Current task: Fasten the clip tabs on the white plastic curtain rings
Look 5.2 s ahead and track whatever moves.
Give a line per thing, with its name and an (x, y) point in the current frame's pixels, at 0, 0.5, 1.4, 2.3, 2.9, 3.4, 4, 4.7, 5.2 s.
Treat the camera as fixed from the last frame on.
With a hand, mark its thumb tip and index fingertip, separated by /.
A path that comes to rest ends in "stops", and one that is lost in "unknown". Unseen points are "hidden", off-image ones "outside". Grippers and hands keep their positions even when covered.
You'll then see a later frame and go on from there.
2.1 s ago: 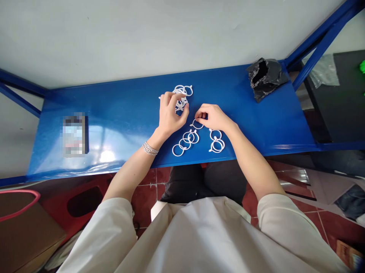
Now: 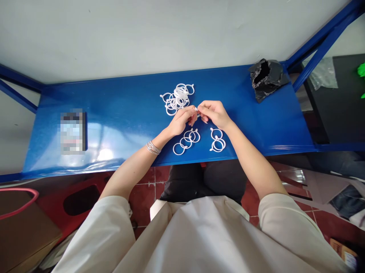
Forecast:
left hand: (197, 107)/(191, 120) (200, 109)/(200, 118) (200, 109)/(196, 120) (202, 110)/(197, 117) (200, 108)/(196, 116) (202, 110)/(198, 116) (203, 112)/(198, 117) (201, 117)/(199, 118) (201, 117)/(201, 116)
right hand: (195, 107)/(200, 114) (191, 118)/(189, 107) (194, 109)/(202, 118) (200, 99)/(196, 110) (200, 98)/(198, 108) (202, 98)/(199, 109) (200, 100)/(208, 114) (196, 109)/(204, 116) (198, 106)/(203, 113)

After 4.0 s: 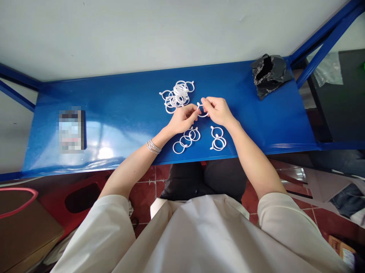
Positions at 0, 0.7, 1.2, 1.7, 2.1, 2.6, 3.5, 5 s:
white plastic curtain ring: (202, 111) (198, 112) (199, 111) (198, 110) (199, 114) (199, 113) hidden (185, 101)
left hand: (203, 110)/(198, 115) (201, 115)/(199, 116) (201, 114)/(201, 114) (201, 115)/(197, 116) (197, 115)/(188, 119) (200, 107)/(192, 119) (206, 109)/(200, 115) (195, 101)/(187, 97)
right hand: (200, 97)/(208, 112) (196, 107)/(204, 114) (198, 103)/(203, 111) (196, 101)/(203, 114) (195, 93)/(208, 113) (197, 100)/(206, 115) (195, 99)/(206, 111) (187, 118)/(198, 116)

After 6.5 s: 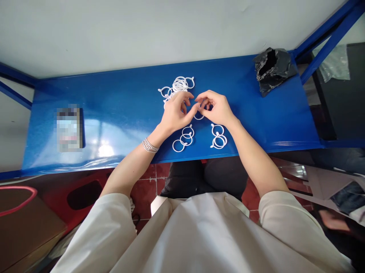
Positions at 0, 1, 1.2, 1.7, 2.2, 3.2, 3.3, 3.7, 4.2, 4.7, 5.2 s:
left hand: (198, 104)/(193, 99) (202, 110)/(192, 115) (202, 105)/(189, 114) (198, 101)/(191, 113) (201, 103)/(195, 112) (200, 103)/(194, 112) (200, 103)/(193, 113) (200, 102)/(194, 113) (198, 104)/(198, 104) (198, 104)/(193, 107) (195, 100)/(191, 109)
right hand: (196, 108)/(195, 103) (194, 117)/(204, 115) (193, 113)/(204, 114) (193, 106)/(203, 112) (192, 105)/(202, 113) (192, 108)/(198, 108) (191, 109)/(198, 108) (192, 108)/(198, 108) (192, 108)/(201, 102) (192, 114)/(194, 105) (192, 117)/(196, 112)

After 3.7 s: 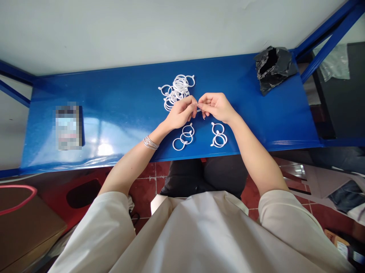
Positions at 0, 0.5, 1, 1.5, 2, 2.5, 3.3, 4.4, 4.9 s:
left hand: (200, 100)/(194, 111) (198, 103)/(198, 102) (199, 102)/(193, 105) (196, 98)/(192, 108) (200, 101)/(189, 115) (199, 101)/(190, 112) (198, 100)/(195, 108) (200, 109)/(193, 116) (199, 106)/(192, 115)
right hand: (193, 106)/(199, 107) (193, 106)/(201, 100) (192, 113)/(194, 104) (192, 115)/(196, 111) (195, 116)/(199, 115) (191, 119)/(202, 111) (191, 110)/(200, 111) (193, 105)/(205, 115) (193, 101)/(205, 112)

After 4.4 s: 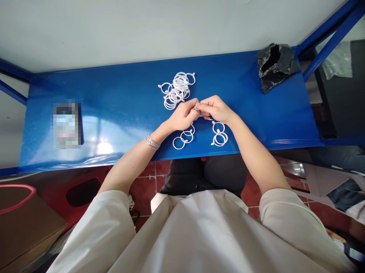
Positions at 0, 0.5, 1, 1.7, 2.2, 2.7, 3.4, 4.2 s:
white plastic curtain ring: (197, 108) (199, 109) (201, 110) (199, 105) (202, 106) (202, 103) (201, 100) hidden
white plastic curtain ring: (189, 130) (189, 130) (189, 130) (189, 130) (189, 130) (189, 130) (189, 130) (191, 115)
white plastic curtain ring: (187, 136) (187, 136) (187, 136) (187, 136) (187, 136) (187, 136) (187, 136) (186, 125)
white plastic curtain ring: (179, 143) (179, 143) (179, 143) (179, 143) (179, 143) (179, 143) (179, 143) (183, 135)
left hand: (201, 107)/(193, 114) (200, 104)/(193, 114) (200, 103)/(194, 112) (195, 98)/(196, 105) (198, 97)/(193, 109) (199, 98)/(193, 111) (194, 94)/(192, 106) (173, 78)/(170, 90)
right hand: (194, 103)/(206, 114) (194, 99)/(206, 111) (194, 98)/(204, 103) (193, 102)/(200, 104) (198, 95)/(202, 104) (196, 105)/(198, 108) (193, 108)/(193, 101) (193, 112)/(196, 113)

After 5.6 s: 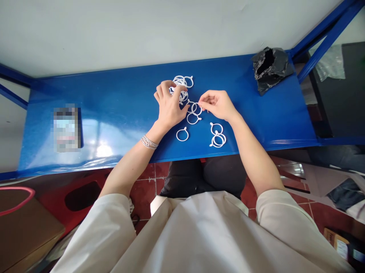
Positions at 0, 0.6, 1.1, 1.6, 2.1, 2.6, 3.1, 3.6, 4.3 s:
white plastic curtain ring: (193, 118) (196, 126) stops
left hand: (191, 104)/(185, 90) (192, 102)/(188, 97) (205, 113)/(197, 106) (205, 112)/(195, 113) (205, 113)/(189, 117) (198, 98)/(186, 114) (195, 97)/(195, 108) (199, 101)/(196, 111) (196, 99)/(191, 109)
right hand: (192, 105)/(199, 104) (195, 104)/(200, 104) (195, 111)/(198, 103) (194, 114)/(201, 114) (196, 114)/(208, 113) (204, 82)/(204, 99) (199, 95)/(200, 103) (198, 95)/(203, 106) (193, 107)/(193, 109)

